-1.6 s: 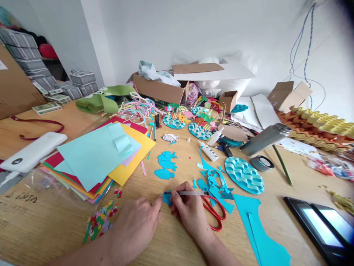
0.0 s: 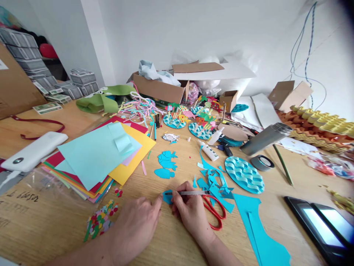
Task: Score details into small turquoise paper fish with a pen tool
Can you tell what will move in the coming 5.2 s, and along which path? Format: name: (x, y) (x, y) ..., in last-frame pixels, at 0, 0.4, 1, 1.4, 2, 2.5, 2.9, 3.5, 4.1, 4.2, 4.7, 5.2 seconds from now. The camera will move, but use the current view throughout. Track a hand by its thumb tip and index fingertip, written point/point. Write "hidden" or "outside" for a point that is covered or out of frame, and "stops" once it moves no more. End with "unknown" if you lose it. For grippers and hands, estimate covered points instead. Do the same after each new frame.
gray pen with black tip: (188, 193) (188, 193) (188, 193) (188, 193) (187, 194) (187, 194) (187, 195) (187, 195) (187, 195) (187, 195) (196, 197) (193, 196)
right hand: (169, 189)/(176, 196) (169, 189)/(177, 196) (169, 190)/(177, 196) (170, 190)/(177, 197) (169, 191)/(177, 197) (169, 192)/(177, 198) (171, 193)/(177, 198) (171, 194)/(176, 199) (171, 195)/(175, 199) (171, 195)/(175, 200) (178, 189)/(182, 198) (175, 189)/(181, 198)

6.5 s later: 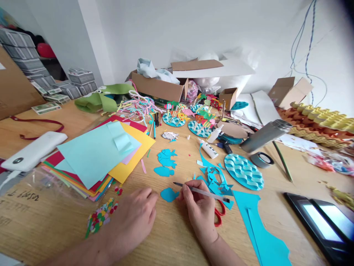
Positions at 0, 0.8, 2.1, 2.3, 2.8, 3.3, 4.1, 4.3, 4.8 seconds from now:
gray pen with black tip: (200, 191) (191, 190) (187, 189) stops
left hand: (148, 202)/(156, 205) (150, 213)/(166, 205) (150, 215)/(163, 207) (151, 215)/(163, 207) (151, 215)/(164, 204) (149, 215)/(163, 206) stops
right hand: (183, 184)/(185, 188) (176, 184)/(180, 192) (171, 184)/(176, 192) stops

